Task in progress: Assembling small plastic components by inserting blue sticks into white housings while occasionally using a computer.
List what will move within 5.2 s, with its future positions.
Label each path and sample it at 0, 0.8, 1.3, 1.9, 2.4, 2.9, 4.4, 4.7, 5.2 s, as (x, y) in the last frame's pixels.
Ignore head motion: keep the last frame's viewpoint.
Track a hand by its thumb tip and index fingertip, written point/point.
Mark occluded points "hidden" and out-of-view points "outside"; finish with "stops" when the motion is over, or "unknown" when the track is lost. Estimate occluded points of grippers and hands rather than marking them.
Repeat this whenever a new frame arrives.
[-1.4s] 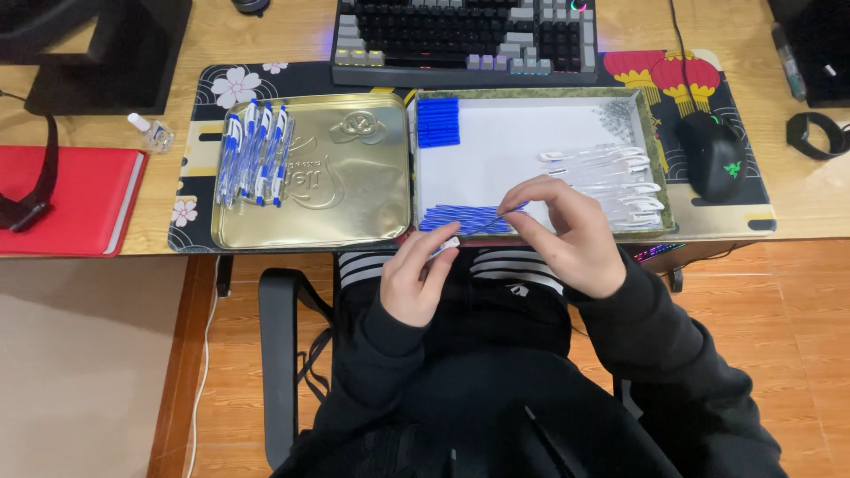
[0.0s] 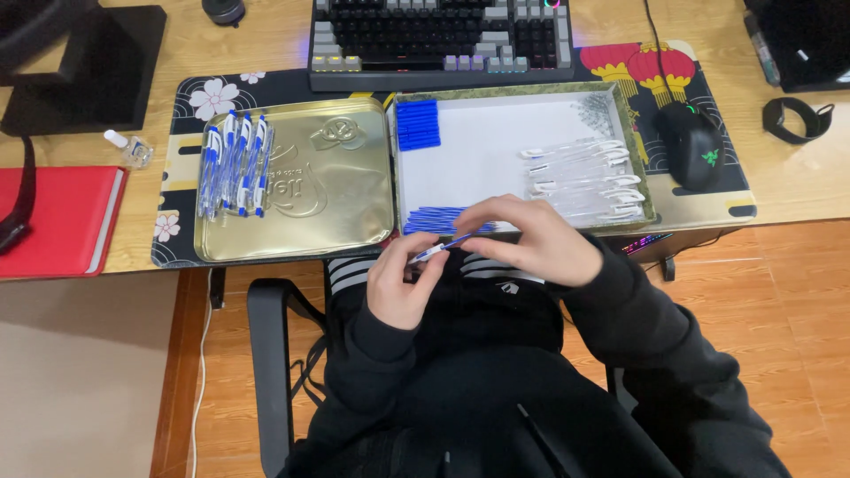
short blue plastic plunger: hidden hidden hidden hidden (445, 180) (467, 237) (450, 244) (447, 247) (450, 251)
right hand: (469, 244)/(456, 222) (425, 148)/(417, 148) (426, 145)/(421, 146) (427, 152)/(424, 152) (435, 178)/(425, 172) (451, 241)/(449, 239) (452, 247)/(449, 245) (458, 249)/(453, 248) (462, 253)/(457, 253)

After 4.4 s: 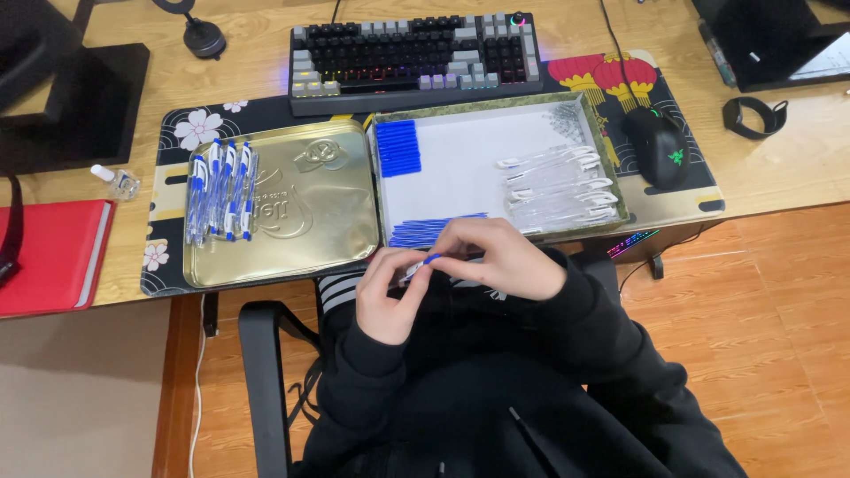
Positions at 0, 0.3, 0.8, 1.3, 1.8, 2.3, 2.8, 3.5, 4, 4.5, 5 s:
clear pen barrel with white clip: (412, 271) (413, 271) (419, 271) (383, 292) (376, 295) (379, 298) (398, 284) (432, 273) (414, 272) (291, 202) (277, 188)
short blue plastic plunger: (433, 259) (431, 262) (434, 266) (355, 261) (333, 270) (337, 268) (353, 253) (366, 251) (376, 250) (302, 172) (282, 168)
left hand: (428, 264)/(425, 255) (431, 265)/(428, 256) (436, 270)/(433, 258) (346, 250)/(367, 283) (323, 259)/(350, 293) (332, 258)/(352, 290) (341, 251)/(370, 263) (378, 261)/(401, 248) (428, 273)/(437, 266) (287, 230)/(284, 198) (276, 212)/(278, 196)
right hand: (435, 262)/(433, 260) (441, 263)/(436, 263) (445, 267)/(440, 267) (486, 277)/(476, 286) (487, 280)/(477, 293) (481, 286)/(471, 300) (453, 307)/(437, 296) (480, 288)/(461, 276) (453, 297)/(432, 301) (457, 294)/(435, 283) (447, 306)/(426, 307)

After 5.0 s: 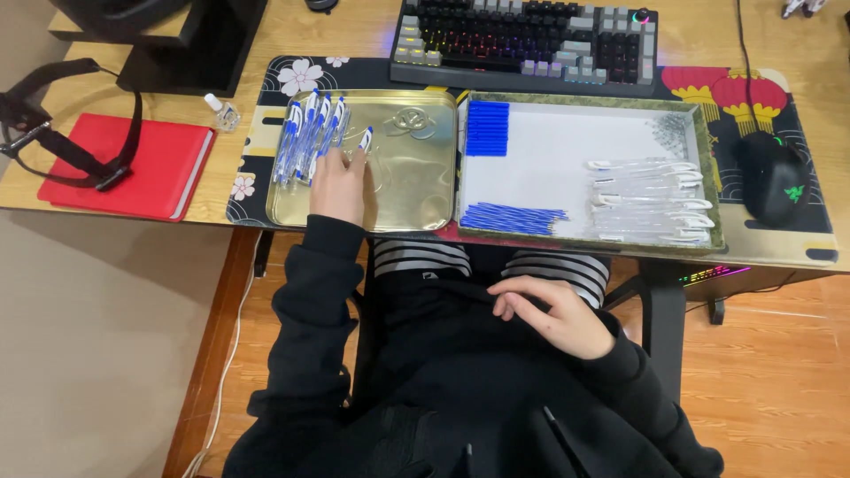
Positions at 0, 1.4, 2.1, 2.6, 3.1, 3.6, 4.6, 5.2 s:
clear pen barrel with white clip: (361, 149) (350, 121) (348, 131) (346, 138) stops
black wired computer mouse: (772, 178) (772, 178) (761, 172) (760, 175) (765, 173) (768, 168) (743, 167) (768, 162)
left hand: (355, 172)/(360, 157) (378, 154)/(348, 133) (414, 143)/(392, 95) (504, 66)/(519, 34) (512, 56)/(520, 30) (560, 204)/(562, 176) (652, 216)/(654, 184) (654, 219)/(660, 196)
right hand: (510, 297)/(488, 293) (650, 250)/(629, 250) (750, 175)/(779, 141) (751, 178)/(781, 145) (753, 179)/(782, 143) (756, 170)/(789, 139) (739, 173)/(753, 139) (757, 164)/(789, 128)

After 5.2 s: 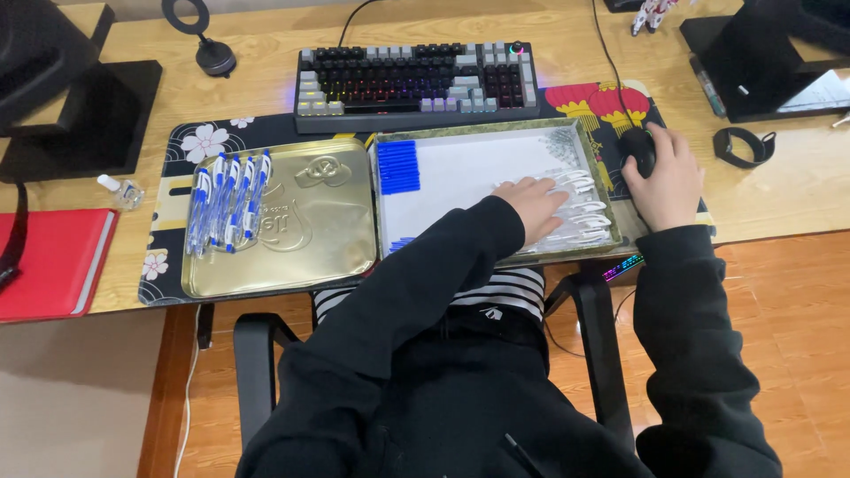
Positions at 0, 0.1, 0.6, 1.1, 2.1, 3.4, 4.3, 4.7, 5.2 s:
clear pen barrel with white clip: hidden hidden hidden hidden hidden hidden (536, 168) (464, 155) (425, 155)
left hand: (561, 222)/(562, 200) (561, 218)/(562, 197) (552, 211)/(554, 194) (545, 203)/(538, 196) (497, 196)/(503, 195) (526, 192)/(532, 192) (517, 171)/(536, 152) (440, 132)/(452, 132) (428, 159)/(457, 153)

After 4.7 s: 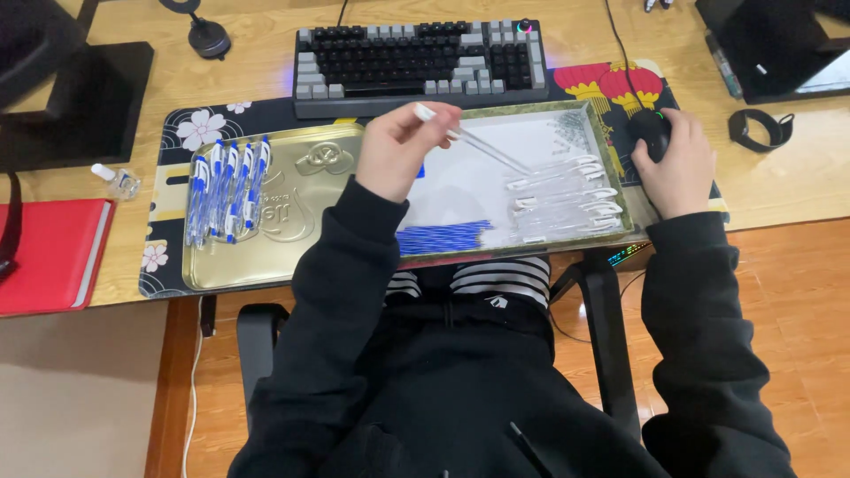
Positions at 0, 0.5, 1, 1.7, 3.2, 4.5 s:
clear pen barrel with white clip: (471, 139) (431, 140) (428, 286) (453, 284) (464, 290) (466, 290)
left hand: (447, 115)/(458, 115) (434, 145)/(464, 138) (429, 296)/(449, 293) (442, 288)/(466, 278) (461, 298)/(469, 283) (463, 302)/(468, 285)

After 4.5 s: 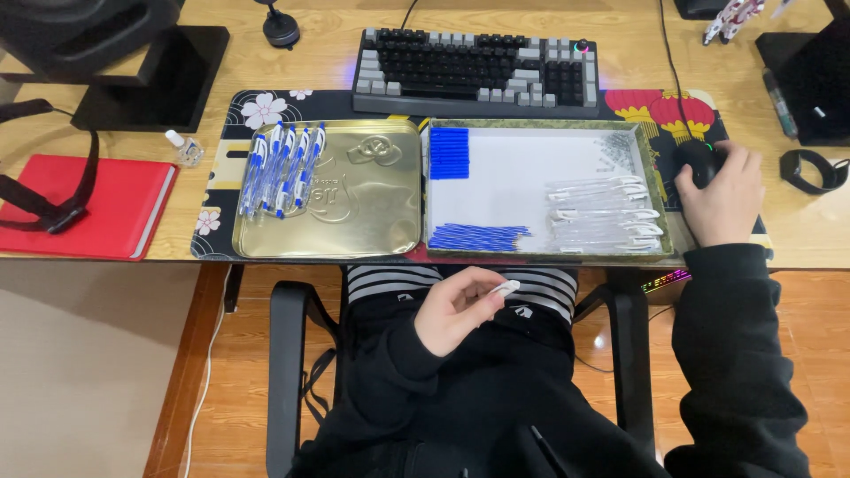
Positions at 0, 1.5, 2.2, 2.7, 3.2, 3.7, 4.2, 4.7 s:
right hand: (688, 170)/(719, 149) (693, 166)/(719, 141) (692, 168)/(722, 149) (690, 170)/(720, 150) (687, 169)/(715, 146) (698, 165)/(716, 144) (680, 168)/(695, 142) (696, 164)/(719, 141)

